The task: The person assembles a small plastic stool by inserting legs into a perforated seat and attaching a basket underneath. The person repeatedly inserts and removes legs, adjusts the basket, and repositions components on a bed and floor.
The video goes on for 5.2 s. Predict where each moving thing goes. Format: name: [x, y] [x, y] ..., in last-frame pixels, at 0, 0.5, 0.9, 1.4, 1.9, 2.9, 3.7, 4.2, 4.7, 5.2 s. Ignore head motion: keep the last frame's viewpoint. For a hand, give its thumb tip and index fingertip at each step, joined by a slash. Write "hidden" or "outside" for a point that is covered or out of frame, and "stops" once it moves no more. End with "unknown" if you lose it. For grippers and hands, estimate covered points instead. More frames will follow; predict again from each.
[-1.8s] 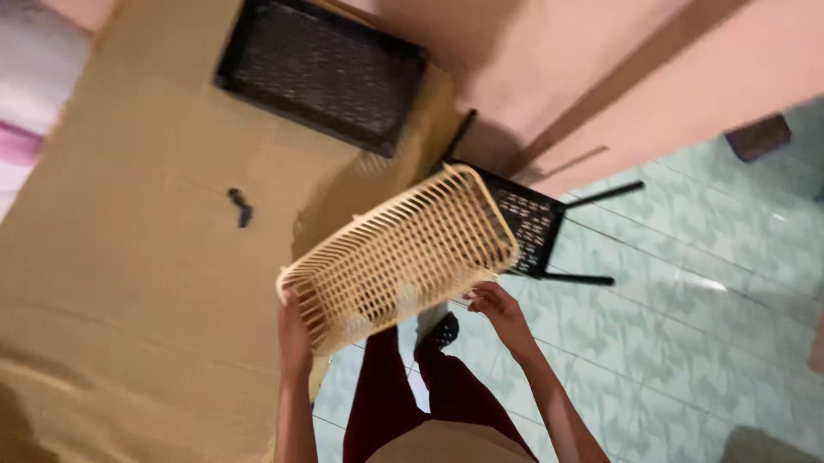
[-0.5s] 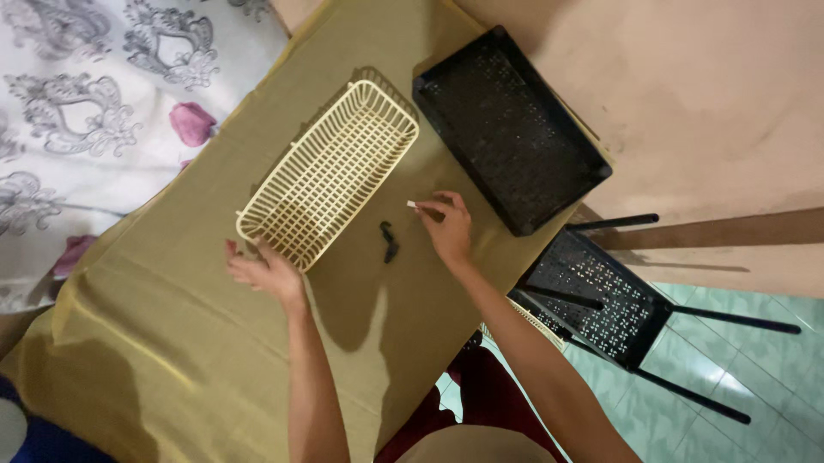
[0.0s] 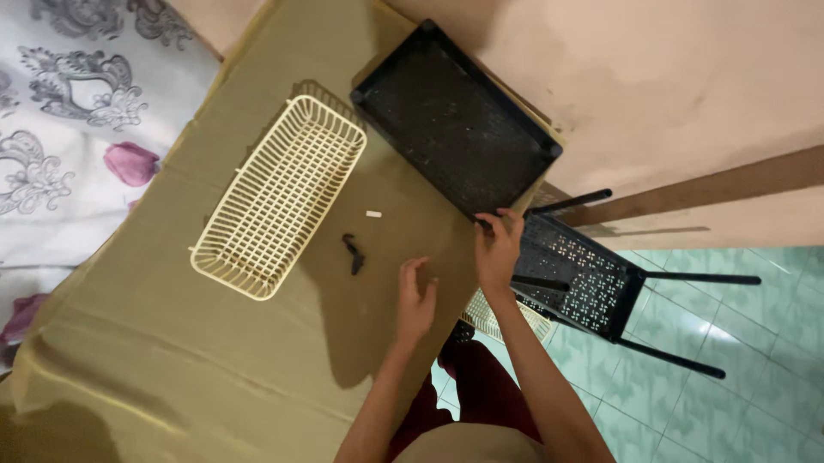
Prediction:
black perforated tiered rack: [577, 277] [577, 277] [577, 277] [577, 277] [577, 277] [566, 299] [574, 299] [567, 298] [584, 292] [574, 296]
black tube leg: [669, 358] [669, 358] [669, 358] [669, 358] [669, 358] [683, 418] [692, 405] [670, 415] [683, 403] [690, 401]
left hand: [432, 280]/[426, 259] [490, 315]/[494, 293] [542, 341]/[546, 307] [545, 347]/[536, 329] [590, 381]/[593, 353] [609, 357]/[617, 344] [612, 362]/[620, 344] [611, 363]/[616, 346] [619, 364]/[631, 346] [497, 297]/[498, 296]
right hand: [478, 224]/[481, 216] [494, 247]/[500, 228] [558, 370]/[561, 355] [697, 396]/[677, 384] [621, 358]/[619, 377] [628, 390]/[622, 384] [627, 365]/[637, 371] [613, 366]/[622, 376] [625, 364]/[630, 371] [635, 362]/[635, 365]

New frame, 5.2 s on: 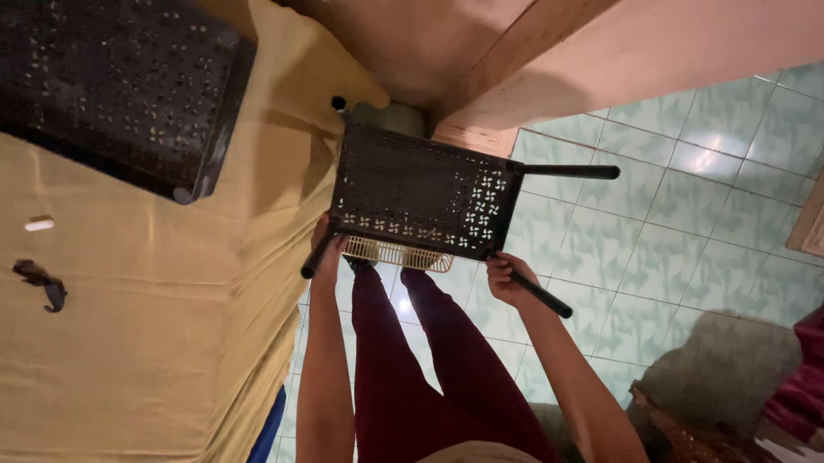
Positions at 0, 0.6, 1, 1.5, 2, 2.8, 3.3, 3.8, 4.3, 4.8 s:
black perforated tiered rack: [426, 193] [424, 207] [410, 213] [406, 212] [412, 200] [430, 224] [425, 221] [425, 222] [421, 236] [425, 239]
black tube leg: [341, 109] [328, 156] [316, 173] [316, 184] [317, 175] [341, 236] [326, 233] [320, 227] [299, 253] [338, 313]
black tube leg: [572, 171] [572, 171] [549, 181] [548, 172] [557, 166] [581, 244] [576, 253] [572, 249] [567, 267] [581, 296]
black tube leg: [538, 291] [549, 287] [547, 297] [557, 291] [561, 286] [553, 334] [547, 337] [550, 333] [532, 329] [516, 326]
left hand: [326, 222]/[334, 219] [337, 236]/[350, 234] [353, 208]/[349, 203] [352, 213]/[352, 214] [364, 215]/[358, 208] [384, 266]/[370, 250] [387, 268]/[371, 255] [387, 268]/[374, 255] [389, 252]/[375, 223] [389, 242]/[388, 236]
right hand: [500, 252]/[497, 257] [429, 268]/[411, 280] [346, 262]/[349, 269] [361, 278]/[367, 288] [369, 275]/[359, 287] [387, 231]/[383, 204] [381, 230]/[371, 211] [378, 228]/[366, 206] [367, 261]/[367, 273] [392, 260]/[387, 275]

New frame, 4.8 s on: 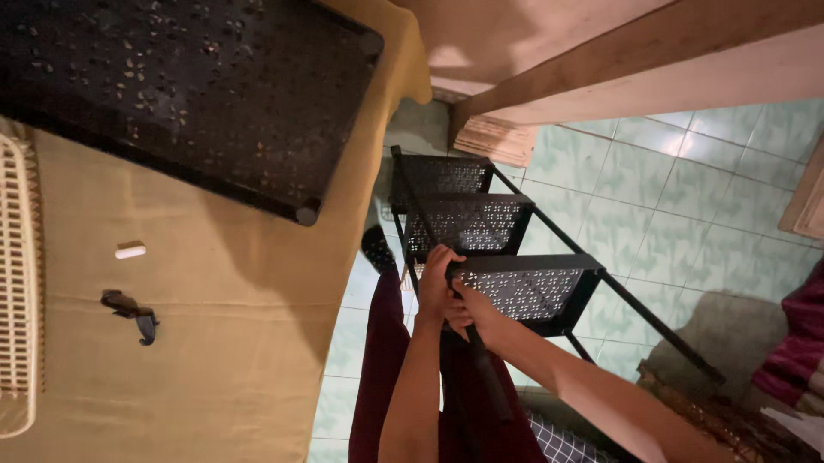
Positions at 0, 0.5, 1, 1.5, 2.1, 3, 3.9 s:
black perforated tiered rack: [505, 268] [513, 271] [503, 271] [497, 266] [482, 246] [475, 250] [457, 226]
black tube leg: [482, 351] [486, 356] [477, 382] [481, 339] [505, 313] [547, 311] [530, 297]
black tube leg: [663, 328] [669, 343] [648, 307] [633, 310] [624, 261] [606, 263] [599, 220]
black tube leg: [582, 350] [596, 375] [615, 377] [590, 378] [588, 357] [583, 366] [558, 315]
left hand: [455, 265]/[455, 259] [465, 272]/[465, 262] [440, 263]/[434, 249] [438, 244]/[431, 230] [428, 206]/[404, 185] [388, 247]/[392, 242] [440, 210]/[434, 184]
right hand: [455, 281]/[453, 296] [465, 282]/[462, 299] [464, 292]/[458, 302] [474, 265]/[469, 279] [516, 258]/[499, 262] [564, 253]/[554, 252] [544, 248]/[519, 253]

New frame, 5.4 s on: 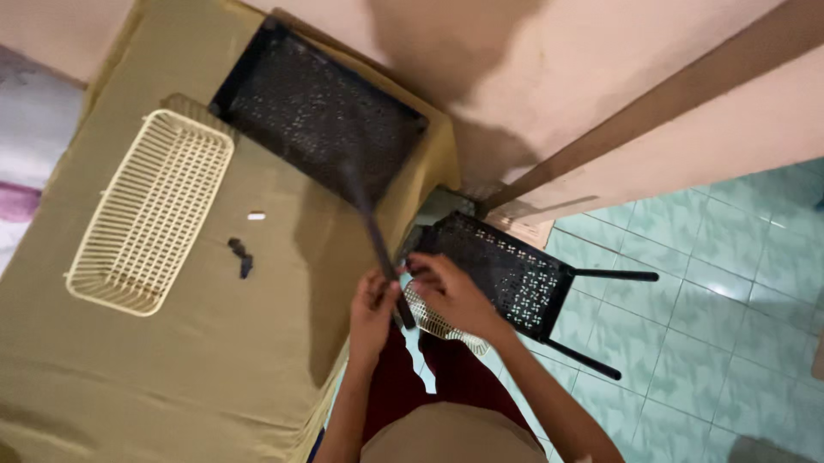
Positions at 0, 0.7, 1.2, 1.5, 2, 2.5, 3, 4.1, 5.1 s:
black perforated tiered rack: [496, 273] [496, 273] [496, 273] [496, 273] [496, 273] [482, 268] [481, 280] [491, 275] [493, 292]
black tube leg: [380, 244] [290, 196] [331, 224] stops
black tube leg: [617, 274] [617, 274] [617, 274] [617, 274] [617, 274] [586, 290] [601, 321] [603, 314] [600, 306]
left hand: [395, 287]/[389, 266] [324, 221]/[300, 208] [393, 269]/[391, 255] [525, 338]/[533, 324] [551, 324]/[550, 307] [557, 273]/[559, 260] [561, 270]/[563, 269] [562, 271]/[566, 270] [551, 276]/[556, 270]
right hand: [412, 290]/[414, 258] [336, 252]/[334, 237] [423, 306]/[416, 291] [619, 321]/[608, 307] [615, 279]/[596, 279] [565, 262]/[569, 281] [588, 307]/[582, 303] [587, 274]/[594, 277] [590, 267]/[592, 271]

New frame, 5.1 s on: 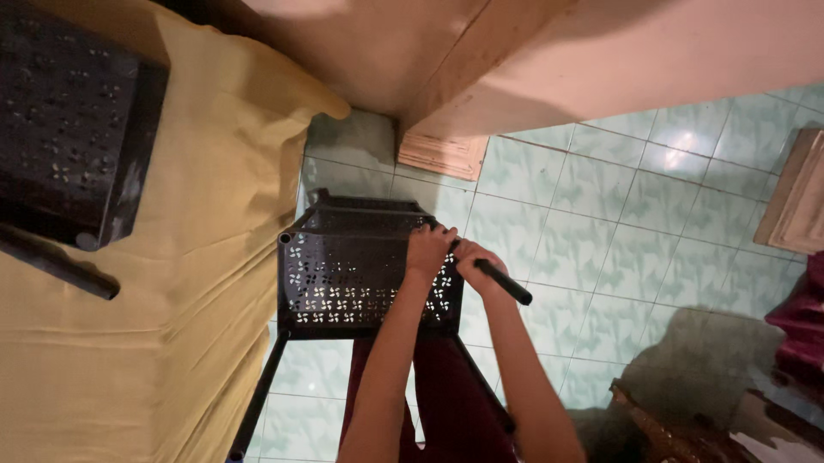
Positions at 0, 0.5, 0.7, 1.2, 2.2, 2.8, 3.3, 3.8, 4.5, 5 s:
black perforated tiered rack: [371, 277] [380, 279] [387, 279] [379, 278] [349, 276] [349, 276] [349, 276] [349, 276] [349, 276] [383, 273]
black tube leg: [496, 275] [513, 308] [529, 314] [526, 317] [441, 292] [89, 293] [66, 225] [47, 199] [25, 261] [25, 261]
black tube leg: [484, 383] [484, 383] [484, 383] [484, 383] [484, 383] [484, 383] [484, 383] [484, 383] [484, 383] [498, 364]
left hand: [443, 242]/[450, 234] [458, 251]/[466, 244] [464, 257]/[471, 249] [453, 245]/[461, 235] [433, 339]/[436, 308] [73, 350]/[70, 320] [5, 282]/outside outside outside [313, 312]/[324, 296]
right hand: [477, 238]/[479, 244] [471, 267]/[481, 274] [484, 288]/[495, 291] [471, 280]/[485, 271] [410, 259]/[415, 246] [24, 445]/[19, 400] [13, 327]/outside [41, 303]/[31, 267] [29, 357]/[26, 309] [512, 362]/[546, 353]

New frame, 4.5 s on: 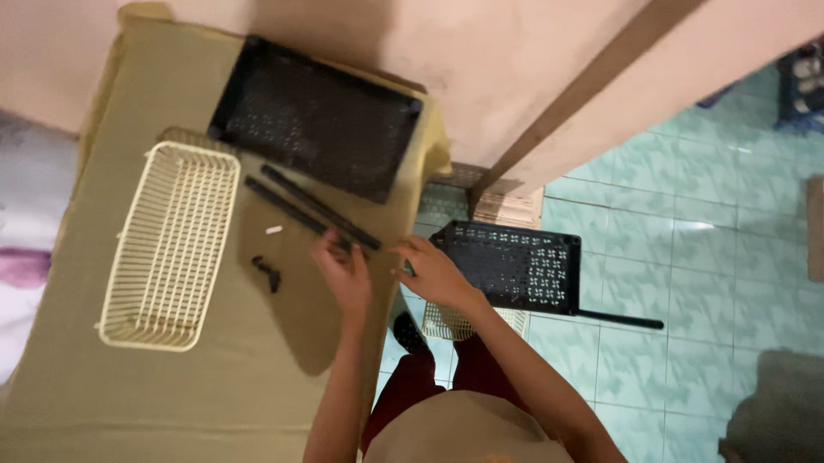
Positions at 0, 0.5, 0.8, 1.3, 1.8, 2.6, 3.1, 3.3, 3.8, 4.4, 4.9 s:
black perforated tiered rack: [511, 266] [543, 261] [549, 257] [550, 248] [545, 262] [535, 267] [536, 265] [542, 264] stops
black tube leg: [621, 319] [656, 307] [641, 300] [630, 298] [619, 327] [619, 338] [627, 335] [633, 331] stops
left hand: [357, 249]/[333, 234] [499, 288]/[494, 285] [501, 274]/[503, 267] [473, 287]/[466, 284] [593, 315]/[605, 295] [592, 313]/[596, 296] [597, 311]/[597, 293] [601, 311]/[600, 294] [605, 312]/[599, 295] stops
right hand: [393, 274]/[390, 247] [677, 300]/[705, 287] [650, 299]/[649, 294] [650, 307]/[637, 297] [611, 315]/[611, 324] [610, 322]/[618, 324] [610, 318]/[623, 320] [615, 300]/[622, 310] [615, 303]/[624, 305] [610, 309]/[617, 314] [625, 299]/[636, 304]

